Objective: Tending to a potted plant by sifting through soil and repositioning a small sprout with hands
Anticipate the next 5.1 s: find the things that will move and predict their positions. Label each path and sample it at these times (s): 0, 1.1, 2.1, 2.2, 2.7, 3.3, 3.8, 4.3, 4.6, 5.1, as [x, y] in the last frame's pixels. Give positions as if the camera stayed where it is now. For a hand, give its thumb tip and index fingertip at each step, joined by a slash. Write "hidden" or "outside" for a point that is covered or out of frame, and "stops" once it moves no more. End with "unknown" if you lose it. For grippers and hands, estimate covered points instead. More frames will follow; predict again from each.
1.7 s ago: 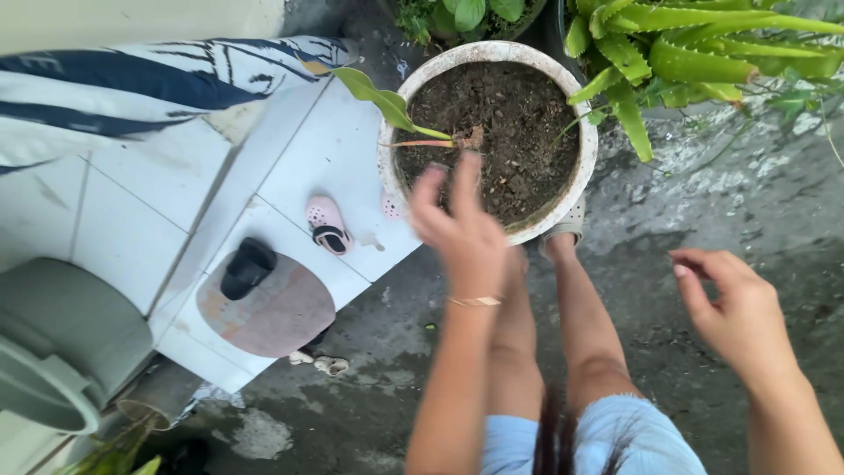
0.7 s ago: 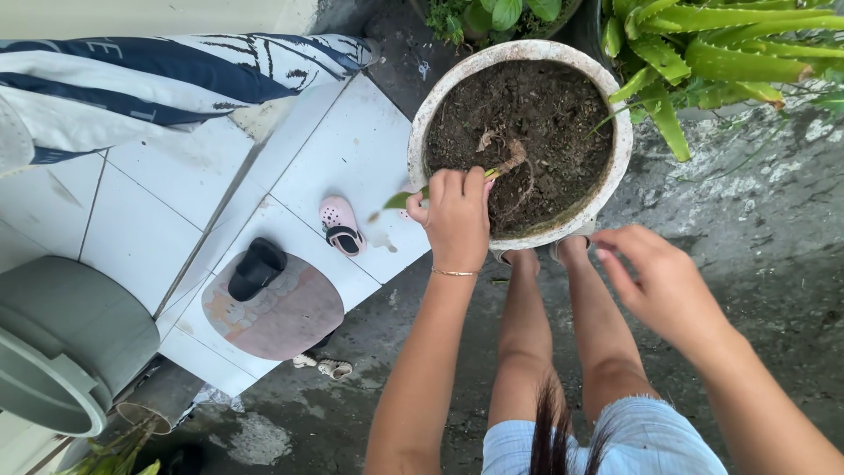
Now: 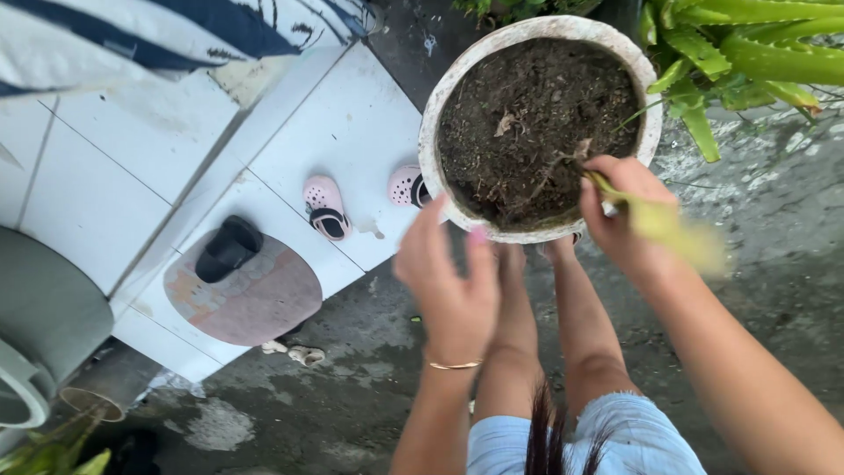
small sprout with one long green leaf: [636, 211] [558, 203] [544, 176] [563, 175] [521, 208] [497, 257] [488, 239] [471, 263] [460, 245] [442, 242]
left hand: [478, 229]/[456, 194] [447, 235]/[437, 212] [460, 202]/[453, 202] [459, 199]/[454, 201] [478, 209]/[449, 203] [476, 208]/[456, 204] [454, 211]/[452, 200] [475, 244]/[461, 204] [475, 218]/[463, 208] [460, 215]/[461, 216]
right hand: [583, 183]/[582, 165] [506, 202]/[511, 198] [492, 185]/[491, 185] [496, 184]/[495, 185] [483, 202]/[485, 199] [483, 211]/[490, 209] [476, 196]/[484, 201] [489, 253]/[473, 202] [522, 235]/[523, 190] [522, 245]/[524, 183]

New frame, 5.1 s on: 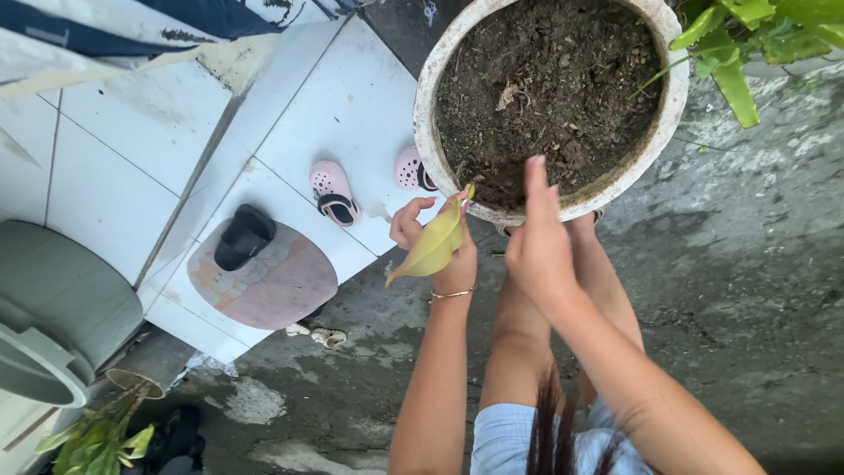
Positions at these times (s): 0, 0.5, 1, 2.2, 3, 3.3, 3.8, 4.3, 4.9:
small sprout with one long green leaf: [443, 231] [433, 231] [435, 230] [440, 235] [438, 243] [462, 250] [496, 225] stops
left hand: [462, 200]/[464, 201] [462, 198]/[453, 203] [465, 201]/[441, 207] [465, 204]/[468, 202] [466, 203]/[468, 202] [476, 213]/[454, 194] [479, 253]/[453, 228] [504, 245]/[498, 234] [455, 244]/[446, 230]
right hand: [530, 230]/[530, 163] [517, 219]/[498, 146] [479, 253]/[481, 194] [541, 214]/[554, 159] [484, 228]/[490, 170] [486, 228]/[490, 169] [554, 174]/[567, 128] [557, 167]/[551, 160] [522, 106]/[508, 109]

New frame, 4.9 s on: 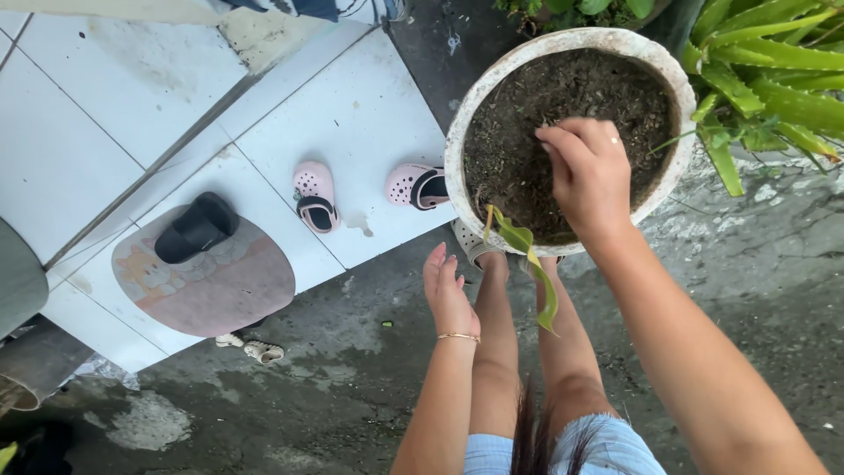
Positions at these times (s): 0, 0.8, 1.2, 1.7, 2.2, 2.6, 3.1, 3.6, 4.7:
left hand: [454, 260]/[443, 246] [450, 218]/[429, 171] [455, 220]/[435, 175] [473, 222]/[450, 179] [480, 217]/[452, 179] [482, 216]/[452, 180] [483, 213]/[450, 179] [479, 218]/[446, 180] [522, 118]/[516, 111]
right hand: [554, 139]/[542, 139] [544, 191]/[500, 136] [512, 138]/[510, 130] [517, 135]/[518, 139] [698, 235]/[709, 202] [492, 132]/[497, 110] [479, 122]/[485, 112] [498, 112]/[497, 114] [685, 240]/[691, 210]

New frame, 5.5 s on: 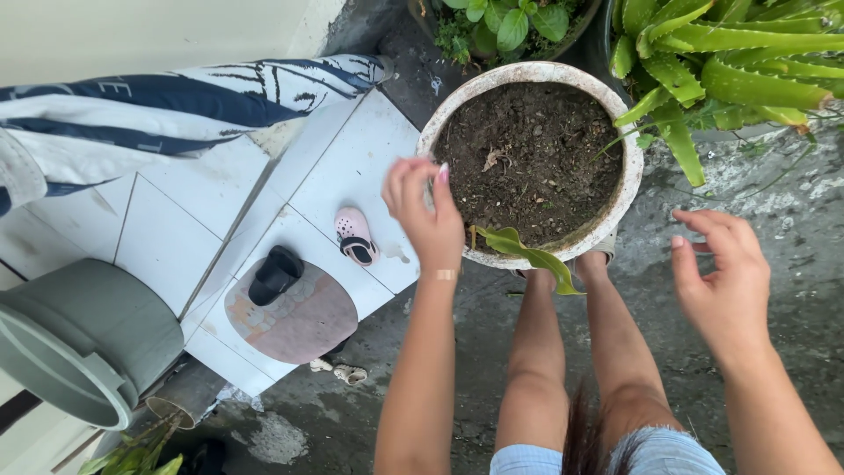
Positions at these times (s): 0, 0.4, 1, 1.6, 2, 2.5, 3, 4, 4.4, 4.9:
left hand: [443, 174]/[444, 172] [689, 294]/[672, 301] [655, 283]/[648, 255] [402, 207]/[397, 197] [403, 187]/[413, 177] [408, 188]/[418, 176] [411, 188]/[417, 178] [414, 191]/[422, 181] [412, 190]/[422, 180] [407, 185]/[414, 178]
right hand: [682, 238]/[678, 214] [764, 236]/[758, 220] [619, 244]/[605, 228] [545, 202]/[554, 203] [553, 202]/[563, 209] [693, 214]/[686, 194] [488, 144]/[472, 136] [677, 200]/[681, 215] [594, 231]/[578, 208] [473, 185]/[468, 186]

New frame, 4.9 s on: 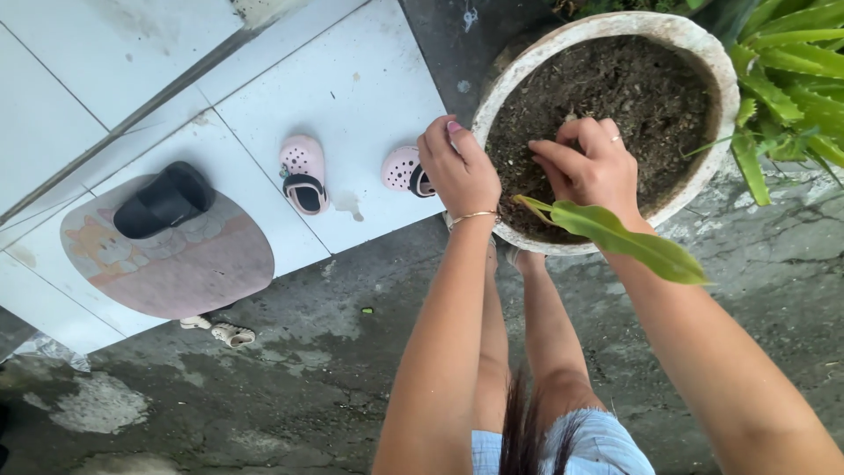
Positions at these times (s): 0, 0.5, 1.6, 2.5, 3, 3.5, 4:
right hand: [540, 151]/[538, 149] [541, 147]/[539, 154] [737, 233]/[742, 236] [590, 156]/[595, 147] [608, 157]/[610, 162] [747, 245]/[744, 254] [624, 202]/[614, 194]

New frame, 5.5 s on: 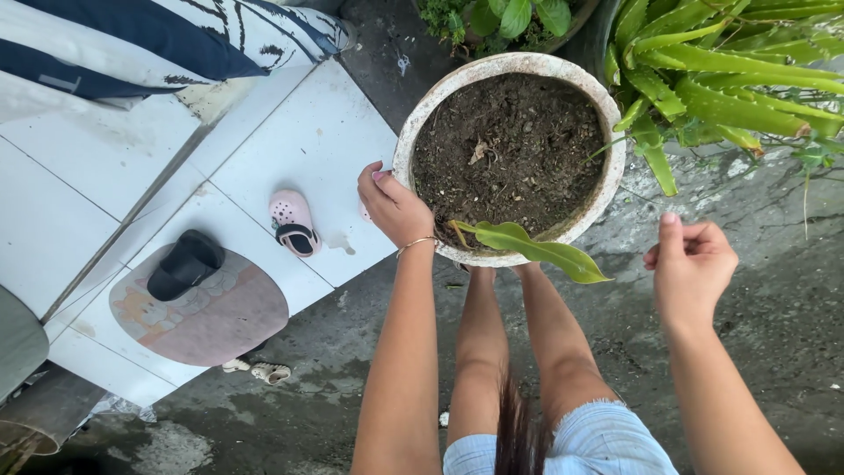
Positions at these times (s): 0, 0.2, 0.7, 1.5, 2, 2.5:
right hand: [670, 214]/[668, 235] [656, 225]/[659, 235] [541, 206]/[542, 204] [620, 207]/[631, 228] [533, 191]/[526, 172] [509, 136]/[507, 137]

